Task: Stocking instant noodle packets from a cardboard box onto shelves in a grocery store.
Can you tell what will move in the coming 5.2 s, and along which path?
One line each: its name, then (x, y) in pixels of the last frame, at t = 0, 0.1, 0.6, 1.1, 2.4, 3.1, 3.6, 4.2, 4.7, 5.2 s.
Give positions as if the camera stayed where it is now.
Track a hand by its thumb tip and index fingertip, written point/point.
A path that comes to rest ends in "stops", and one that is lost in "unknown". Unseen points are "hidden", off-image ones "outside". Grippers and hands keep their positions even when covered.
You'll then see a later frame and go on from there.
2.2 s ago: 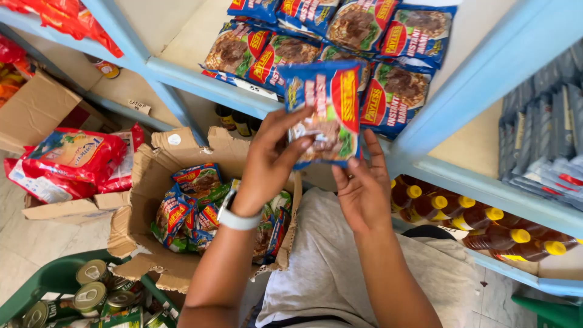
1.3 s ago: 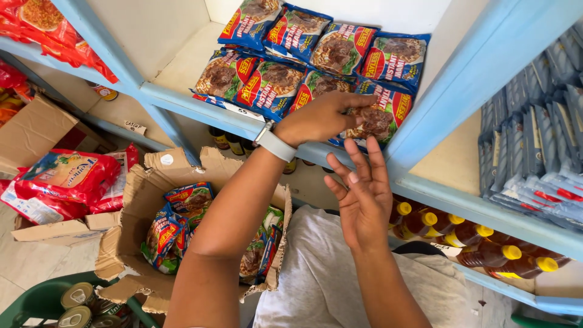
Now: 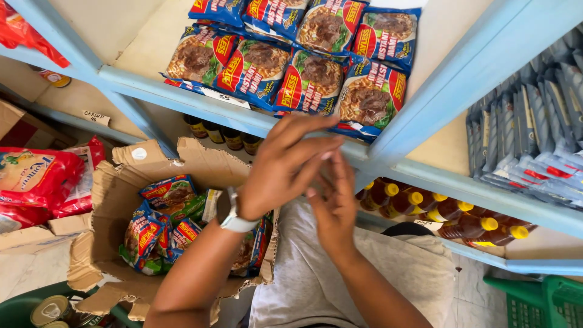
blue Payless instant noodle packet: hidden (234, 252) (234, 252) (230, 246) (211, 181) (301, 82) (319, 82) (331, 95) (321, 102) (307, 92)
left hand: (326, 155)/(338, 139) (287, 163)/(297, 150) (232, 198)/(236, 197) (244, 250)/(243, 241) (222, 216)/(185, 160) (288, 116)/(289, 86) (306, 110)/(307, 87) (341, 90)/(347, 63) (335, 103)/(339, 77) (253, 173)/(260, 171)
right hand: (311, 188)/(336, 150) (283, 195)/(301, 159) (244, 237)/(241, 213) (243, 236)/(241, 214) (245, 214)/(246, 179) (317, 149)/(326, 130) (301, 167)/(332, 121) (310, 169)/(331, 126) (305, 180)/(324, 138) (249, 204)/(248, 185)

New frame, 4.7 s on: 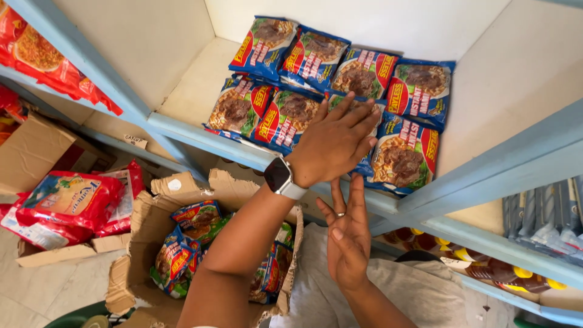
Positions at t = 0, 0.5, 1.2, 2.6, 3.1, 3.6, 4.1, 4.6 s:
blue Payless instant noodle packet: (355, 137) (345, 124) stops
blue Payless instant noodle packet: hidden hidden hidden (262, 228) (263, 207) (264, 136) (283, 116) (293, 104)
left hand: (371, 140)/(377, 110) (279, 207)/(286, 205) (224, 233)/(227, 228) (255, 231)/(239, 202) (232, 244)/(236, 219) (238, 179)/(230, 159) (255, 149)/(250, 125) (268, 120)/(269, 98)
right hand: (335, 227)/(356, 175) (270, 228)/(268, 204) (263, 238)/(267, 212) (257, 253)/(256, 243) (272, 254)/(289, 217) (293, 195)/(294, 181) (300, 190)/(307, 152) (302, 195)/(301, 146)

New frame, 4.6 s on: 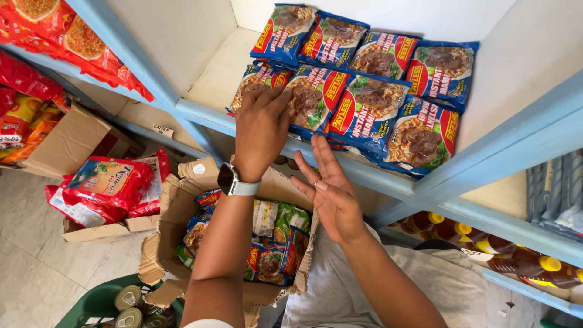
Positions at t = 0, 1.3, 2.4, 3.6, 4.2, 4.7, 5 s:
blue Payless instant noodle packet: (312, 98) (291, 105) stops
blue Payless instant noodle packet: hidden hidden (267, 243) (283, 215) (268, 209) (242, 167) (241, 129)
left hand: (289, 112)/(290, 90) (284, 136)/(300, 115) (271, 236)/(260, 227) (273, 201)/(276, 195) (250, 193)/(250, 189) (218, 177)/(207, 159) (217, 167)/(210, 153)
right hand: (321, 183)/(320, 137) (310, 182)/(320, 149) (273, 247)/(269, 221) (295, 197)/(291, 195) (282, 221)/(288, 189) (270, 200)/(260, 188) (258, 178)/(251, 150)

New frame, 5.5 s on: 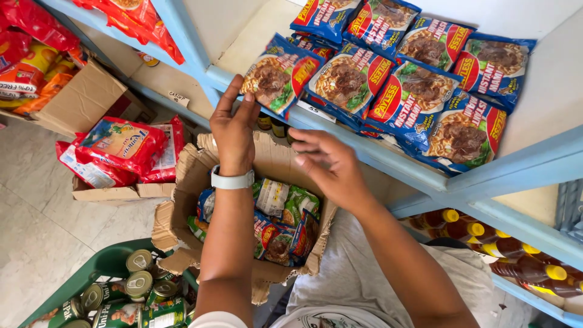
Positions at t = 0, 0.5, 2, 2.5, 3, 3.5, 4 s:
blue Payless instant noodle packet: (279, 76) (292, 59) (294, 68) stops
blue Payless instant noodle packet: (305, 237) (305, 237) (305, 237) (298, 239) (293, 211) (290, 184) (323, 152)
left hand: (250, 94)/(240, 77) (266, 71)/(258, 55) (270, 158)/(271, 161) (302, 240)/(295, 229) (293, 212)/(290, 202) (272, 203)/(273, 189) (301, 195)/(306, 180)
right hand: (299, 160)/(295, 133) (349, 112)/(341, 98) (287, 202)/(285, 192) (297, 217)/(296, 208) (303, 211)/(297, 200) (292, 213)/(301, 176) (336, 194)/(346, 169)

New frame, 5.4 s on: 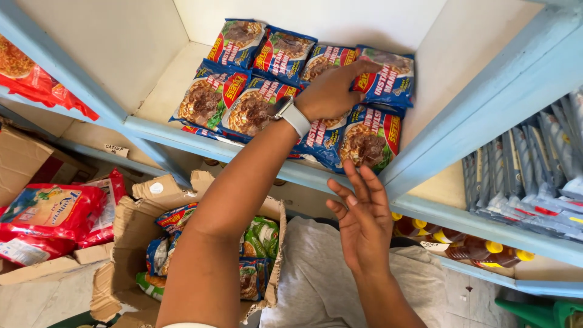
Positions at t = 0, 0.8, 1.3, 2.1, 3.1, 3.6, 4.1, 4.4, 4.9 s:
blue Payless instant noodle packet: hidden hidden hidden hidden (240, 243) (250, 248) (283, 202) (281, 169) (310, 101)
left hand: (361, 99)/(382, 67) (393, 83)/(415, 63) (374, 112)/(390, 70) (238, 242)/(242, 241) (245, 224)/(245, 225) (247, 216)/(246, 210) (253, 228)/(240, 195) (265, 212)/(262, 180) (290, 128)/(293, 109)
right hand: (353, 199)/(363, 167) (335, 202)/(340, 177) (318, 214)/(317, 193) (266, 220)/(270, 205) (241, 255)/(250, 228) (263, 238)/(261, 226) (291, 227)/(312, 188) (283, 219)/(320, 168) (309, 139)/(321, 96)

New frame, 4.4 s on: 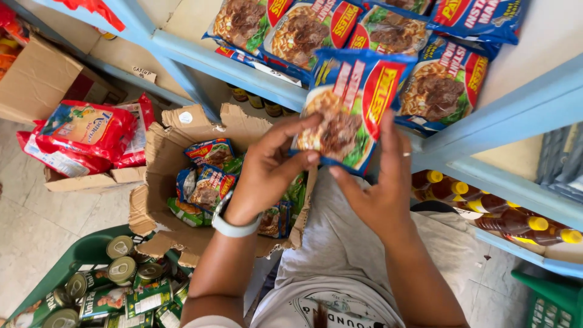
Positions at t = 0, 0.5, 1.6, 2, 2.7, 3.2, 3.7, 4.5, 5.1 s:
blue Payless instant noodle packet: (351, 109) (401, 16) outside outside outside hidden hidden hidden hidden
blue Payless instant noodle packet: hidden (287, 211) (287, 211) (287, 211) (287, 211) (273, 213) (269, 201) (264, 165) (268, 153)
left hand: (316, 159)/(318, 121) (357, 56)/(367, 30) outside (475, 3)/outside (359, 60)/(385, 57) (270, 203)/(271, 194) (267, 188)/(262, 183) (235, 140)/(239, 140) (259, 178)/(240, 132)
right hand: (336, 170)/(394, 113) (374, 75)/(407, 13) (373, 71)/(429, 14) (369, 71)/(427, 18) (388, 72)/(405, 39) (279, 189)/(274, 183) (281, 182)/(275, 169) (277, 191)/(275, 170) (279, 178)/(284, 152)

